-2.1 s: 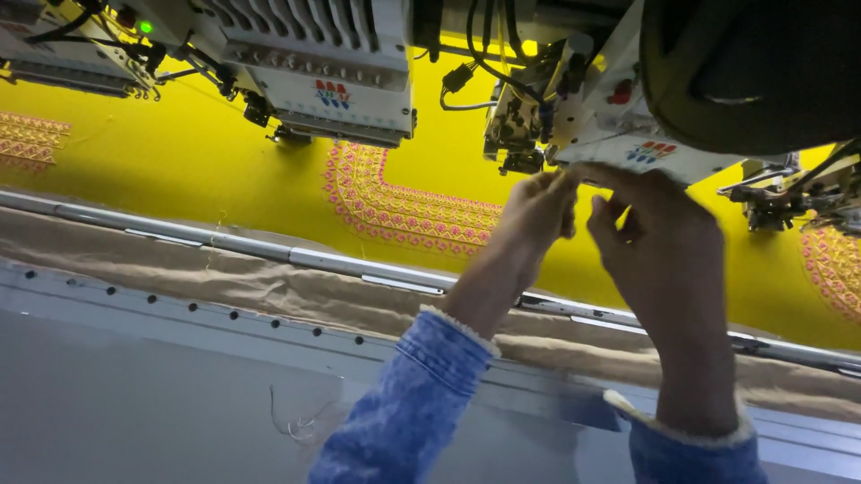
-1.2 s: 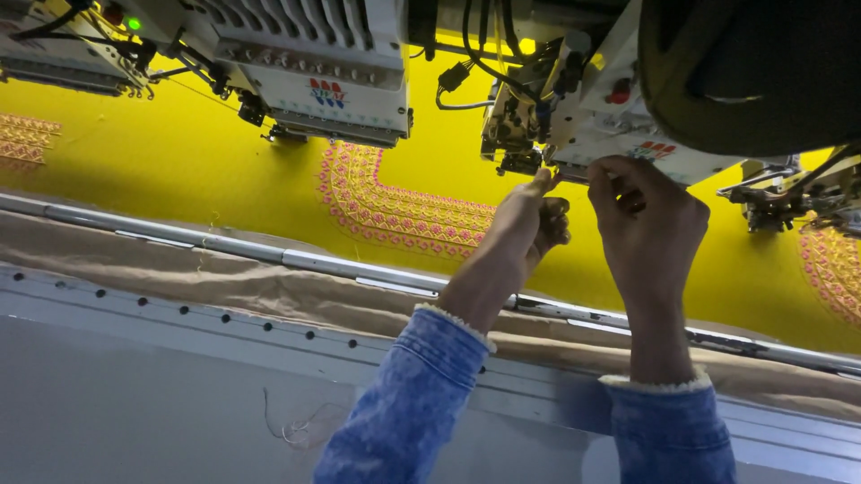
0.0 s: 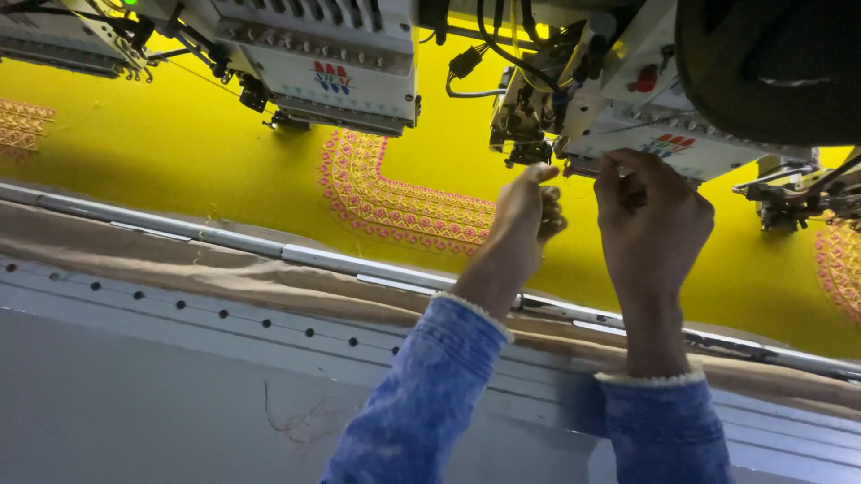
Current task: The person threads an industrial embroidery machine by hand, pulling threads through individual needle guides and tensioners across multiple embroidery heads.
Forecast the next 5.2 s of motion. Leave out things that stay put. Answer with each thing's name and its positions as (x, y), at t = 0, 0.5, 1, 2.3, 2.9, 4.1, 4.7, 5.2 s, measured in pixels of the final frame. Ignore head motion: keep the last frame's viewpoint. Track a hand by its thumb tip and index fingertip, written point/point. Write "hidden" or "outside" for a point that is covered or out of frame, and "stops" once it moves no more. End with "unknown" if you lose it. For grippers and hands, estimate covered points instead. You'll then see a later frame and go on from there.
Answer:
thin yellow embroidery thread: (581, 161) (594, 167) (596, 171) (577, 163) (572, 169) (556, 288) hidden hidden
left hand: (550, 174)/(558, 178) (578, 159)/(577, 193) (578, 170)/(579, 185) (563, 166)/(563, 180) (551, 181)/(543, 189) (562, 270)/(560, 300) (518, 297)/(521, 300) (537, 400)/(551, 401)
right hand: (606, 161)/(608, 162) (614, 178)/(618, 180) (615, 177)/(619, 178) (603, 161)/(603, 164) (596, 173)/(596, 162) (574, 341)/(551, 322) (551, 417)/(543, 392) (553, 338)/(554, 296)

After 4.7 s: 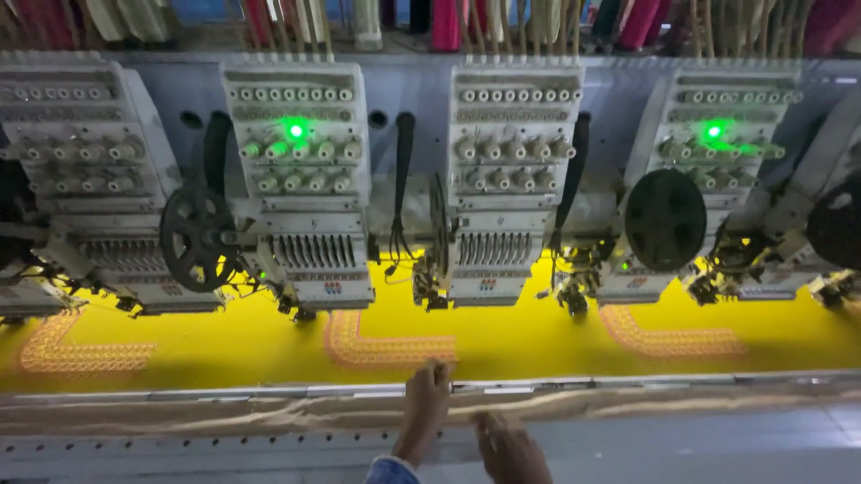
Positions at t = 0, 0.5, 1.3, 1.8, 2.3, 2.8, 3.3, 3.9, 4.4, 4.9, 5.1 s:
thin yellow embroidery thread: hidden hidden (446, 347) (467, 359) (458, 354) (446, 369) (451, 363) (457, 356) (463, 357) (452, 368) (445, 379)
left hand: (446, 367)/(450, 371) (464, 410)/(470, 408) (425, 331)/(430, 330) (459, 371)/(466, 371) (450, 359)/(452, 367) (444, 355)/(454, 351) (427, 356)/(437, 345) (444, 351)/(448, 348) (458, 370)/(461, 370) (428, 372)/(437, 370) (409, 380)/(409, 369)
right hand: (480, 427)/(476, 421) (469, 384)/(462, 360) (466, 368)/(459, 363) (475, 359)/(472, 359) (465, 360)/(464, 355) (441, 427)/(439, 432) (453, 380)/(452, 364) (469, 370)/(467, 371) (465, 368)/(468, 368) (463, 372)/(460, 368) (454, 384)/(448, 384)

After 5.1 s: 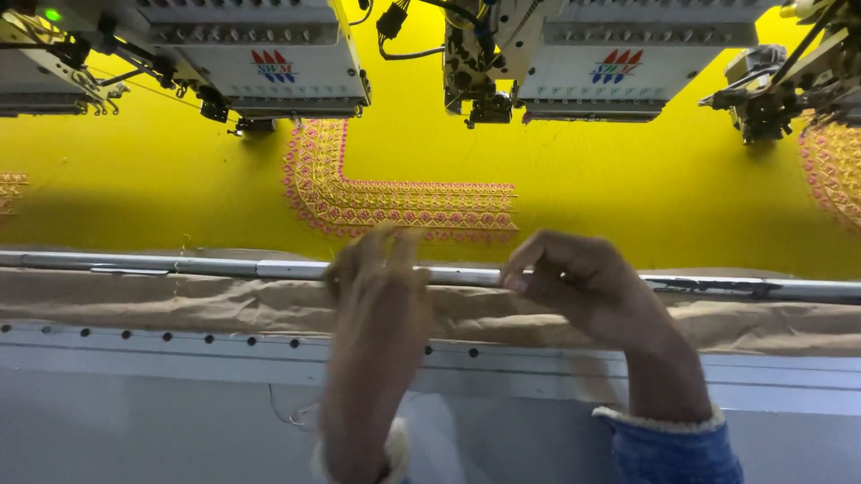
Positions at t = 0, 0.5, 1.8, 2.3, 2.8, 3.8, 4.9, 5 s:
thin yellow embroidery thread: (495, 274) hidden (518, 191) (515, 177) (511, 183) (509, 199) (497, 144) (498, 143)
left hand: (422, 267)/(423, 241) (526, 222)/(525, 217) (511, 192)/(506, 193) (494, 168)/(495, 181) (499, 177)/(500, 177) (509, 200)/(502, 201) (462, 167)/(463, 167) (460, 167)/(460, 164)
right hand: (512, 285)/(500, 287) (516, 282)/(550, 172) (528, 199)/(524, 191) (535, 188)/(527, 178) (535, 198)/(528, 186) (514, 215)/(514, 206) (530, 131)/(532, 141) (532, 132)/(533, 141)

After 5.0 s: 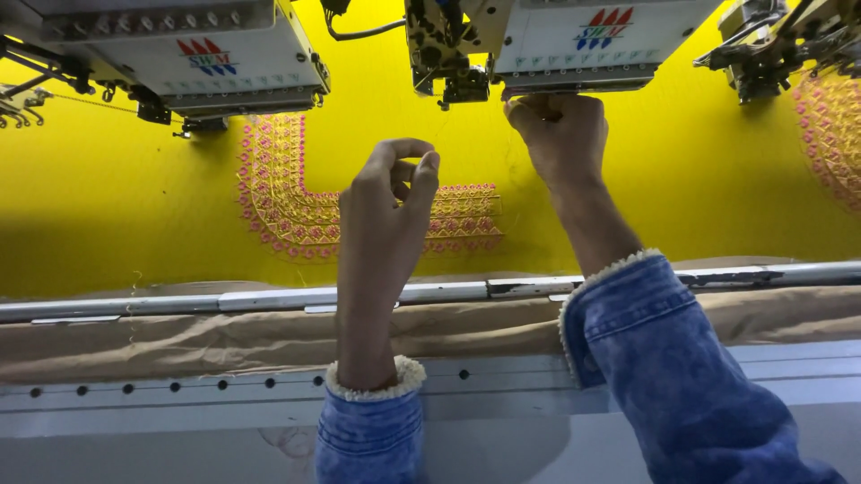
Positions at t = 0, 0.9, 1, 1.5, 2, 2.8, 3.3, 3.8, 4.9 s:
thin yellow embroidery thread: (474, 125) (472, 125) (473, 125) (480, 127) (504, 95) (498, 114) (460, 114) (468, 106) (488, 121)
left hand: (433, 160)/(433, 155) (436, 163)/(440, 166) (437, 164)/(440, 165) (450, 165)/(452, 161) (498, 91)/(504, 100) (492, 102)/(498, 118) (383, 138)/(395, 129) (418, 122)/(426, 112) (458, 146)/(470, 143)
right hand: (511, 108)/(513, 118) (508, 102)/(513, 95) (506, 102)/(515, 95) (509, 103)/(520, 99) (510, 96)/(521, 108) (514, 114)/(519, 103) (503, 151)/(510, 119) (519, 140)/(517, 98) (511, 108)/(515, 99)

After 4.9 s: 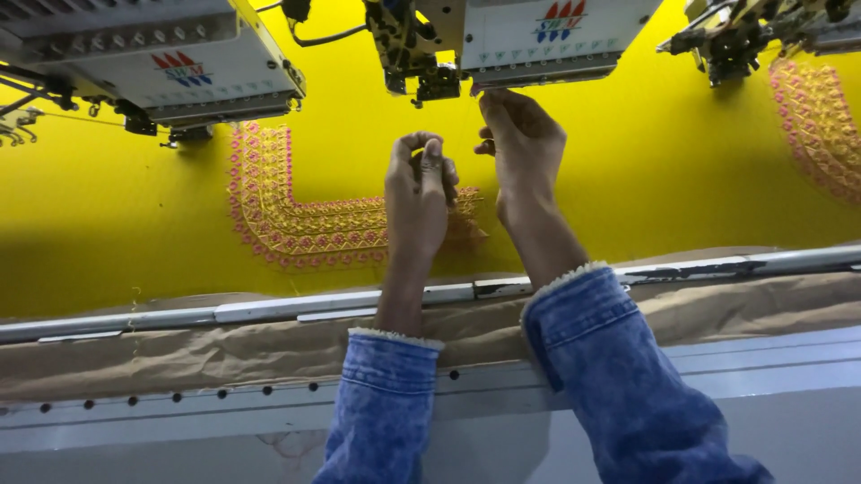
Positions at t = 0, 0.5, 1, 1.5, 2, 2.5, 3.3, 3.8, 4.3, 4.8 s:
thin yellow embroidery thread: (457, 118) (451, 113) (442, 109) (442, 115) (468, 141) (491, 245) (453, 172) (436, 139) (476, 157) (480, 187)
left hand: (429, 144)/(441, 140) (420, 140)/(431, 135) (409, 137)/(418, 131) (398, 143)/(411, 136) (460, 181)/(477, 182) (508, 380)/(511, 384) (428, 241)/(430, 262) (390, 180)/(417, 210) (471, 208)/(460, 250) (480, 275)/(468, 296)
right hand: (479, 104)/(484, 95) (470, 89)/(483, 86) (467, 93)/(476, 78) (503, 125)/(496, 119) (483, 118)/(490, 92) (494, 148)/(502, 109) (490, 126)/(474, 95) (487, 132)/(481, 89) (473, 151)/(474, 94) (474, 127)/(492, 116)

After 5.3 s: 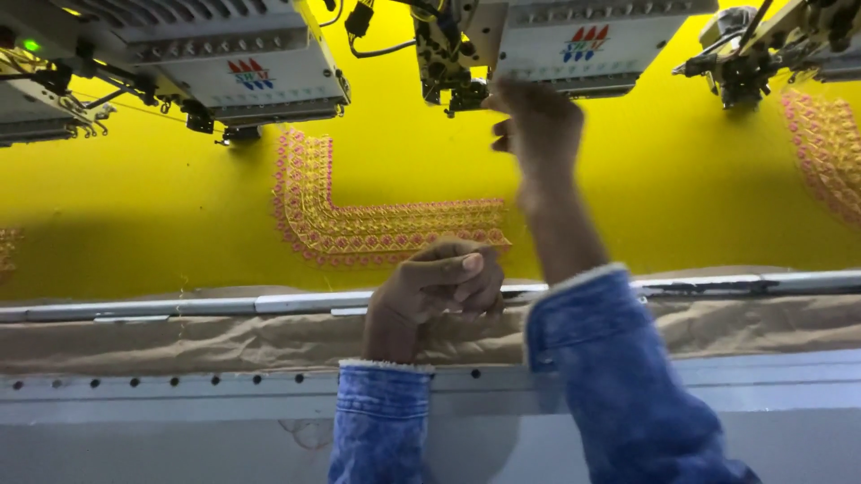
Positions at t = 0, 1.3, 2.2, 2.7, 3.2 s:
thin yellow embroidery thread: (488, 168) (490, 158) (421, 282) (403, 433) (484, 470)
left hand: (482, 261)/(467, 297) (473, 249)/(483, 275) (400, 258)/(433, 242) outside/(339, 442) outside
right hand: (492, 81)/(495, 95) (504, 93)/(492, 97) (435, 300)/(426, 307) (414, 454)/(406, 421) (515, 482)/(489, 469)

